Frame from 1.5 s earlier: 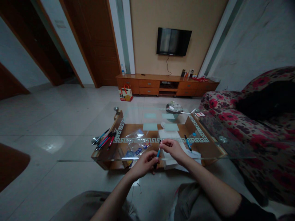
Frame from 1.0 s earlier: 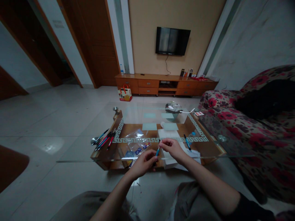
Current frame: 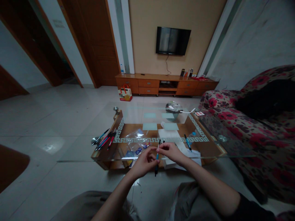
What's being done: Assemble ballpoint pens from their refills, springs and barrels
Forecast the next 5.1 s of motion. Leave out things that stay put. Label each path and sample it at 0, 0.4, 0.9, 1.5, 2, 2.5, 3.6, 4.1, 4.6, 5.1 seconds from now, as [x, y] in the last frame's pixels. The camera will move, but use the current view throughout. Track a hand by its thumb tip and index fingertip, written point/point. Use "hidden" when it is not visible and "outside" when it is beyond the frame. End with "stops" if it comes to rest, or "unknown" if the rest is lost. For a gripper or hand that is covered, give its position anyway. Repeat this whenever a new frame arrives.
right hand: [157, 150]/[158, 152] [156, 152]/[157, 154] [172, 136]/[170, 137] [168, 144]/[165, 141] [168, 145]/[166, 142] [168, 145]/[167, 143] [161, 144]/[162, 141] [161, 144]/[161, 142] [161, 145]/[161, 141] [160, 145]/[161, 139]

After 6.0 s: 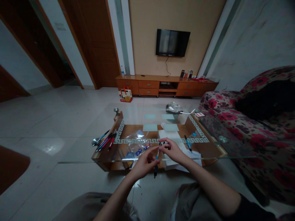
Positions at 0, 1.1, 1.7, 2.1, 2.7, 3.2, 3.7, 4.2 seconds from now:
left hand: [159, 161]/[158, 148] [159, 160]/[158, 148] [159, 161]/[158, 148] [160, 161]/[158, 148] [159, 161]/[158, 148] [160, 163]/[159, 152] [160, 163]/[160, 154] [160, 163]/[160, 155]
right hand: [160, 148]/[160, 142] [167, 149]/[163, 144] [166, 151]/[162, 145] [164, 153]/[159, 144] [165, 145]/[160, 138] [167, 139]/[165, 138] [165, 142]/[162, 140] [164, 143]/[161, 141]

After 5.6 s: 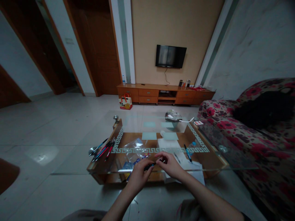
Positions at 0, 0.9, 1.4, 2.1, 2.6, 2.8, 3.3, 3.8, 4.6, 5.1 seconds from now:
blue pen barrel: [148, 166] [149, 167] [149, 167] [149, 167] [149, 167] [149, 167] [149, 167] [150, 162] [147, 161] [147, 158]
black pen grip section: [154, 163] [154, 165] [155, 165] [155, 165] [156, 165] [155, 165] [155, 165] [156, 161] [155, 159] [154, 154]
left hand: [153, 167]/[156, 165] [154, 167]/[156, 165] [154, 167]/[155, 165] [153, 167]/[155, 166] [153, 167]/[155, 166] [153, 167]/[155, 167] [152, 167]/[156, 166] [149, 165]/[153, 161] [147, 163]/[151, 160] [147, 161]/[151, 158]
right hand: [157, 162]/[155, 157] [156, 162]/[153, 161] [157, 163]/[154, 154] [159, 161]/[155, 153] [159, 161]/[155, 154] [158, 162]/[154, 154] [159, 163]/[153, 154] [160, 159]/[156, 151] [170, 156]/[168, 148] [167, 154]/[164, 152]

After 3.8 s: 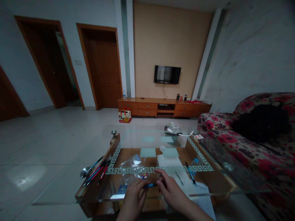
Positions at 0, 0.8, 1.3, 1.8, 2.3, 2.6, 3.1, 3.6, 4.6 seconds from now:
blue pen barrel: [148, 186] [145, 184] [144, 181] [148, 169] [147, 169] [147, 169] [148, 170] [150, 170] [151, 171]
black pen grip section: [155, 184] [153, 181] [152, 175] [155, 166] [154, 167] [154, 167] [155, 169] [157, 169] [158, 170]
black pen tip piece: [163, 173] [163, 173] [165, 173] [165, 167] [166, 164] [167, 165] [166, 168] [165, 168] [164, 170]
left hand: [147, 189]/[152, 185] [145, 187]/[149, 183] [145, 184]/[149, 180] [150, 170]/[150, 172] [153, 169]/[150, 172] [152, 169]/[150, 171] [153, 171]/[150, 174] [153, 172]/[150, 174] [154, 173]/[152, 174]
right hand: [159, 182]/[155, 171] [170, 177]/[167, 167] [167, 175]/[164, 172] [166, 165]/[166, 163] [169, 165]/[169, 164] [169, 166]/[169, 164] [169, 167]/[168, 165] [168, 167]/[167, 167] [167, 170]/[166, 168]

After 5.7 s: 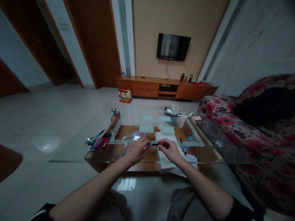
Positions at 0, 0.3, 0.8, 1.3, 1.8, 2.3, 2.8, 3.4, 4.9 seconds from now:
black pen tip piece: [157, 144] [156, 145] [156, 146] [155, 147] [154, 147] [154, 148] [153, 146] stops
right hand: [159, 146]/[158, 143] [159, 146]/[158, 144] [158, 147]/[157, 145] [158, 148]/[157, 146] [156, 149]/[156, 146] [156, 148]/[155, 144] [157, 146]/[157, 143] [159, 145]/[158, 142] [159, 153]/[155, 146]

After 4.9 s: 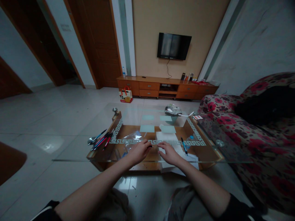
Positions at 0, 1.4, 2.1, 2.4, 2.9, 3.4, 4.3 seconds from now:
right hand: [160, 152]/[156, 146] [158, 146]/[157, 145] [158, 148]/[156, 147] [157, 148]/[156, 147] [157, 146]/[158, 154] [157, 147]/[157, 152] [158, 148]/[158, 147]

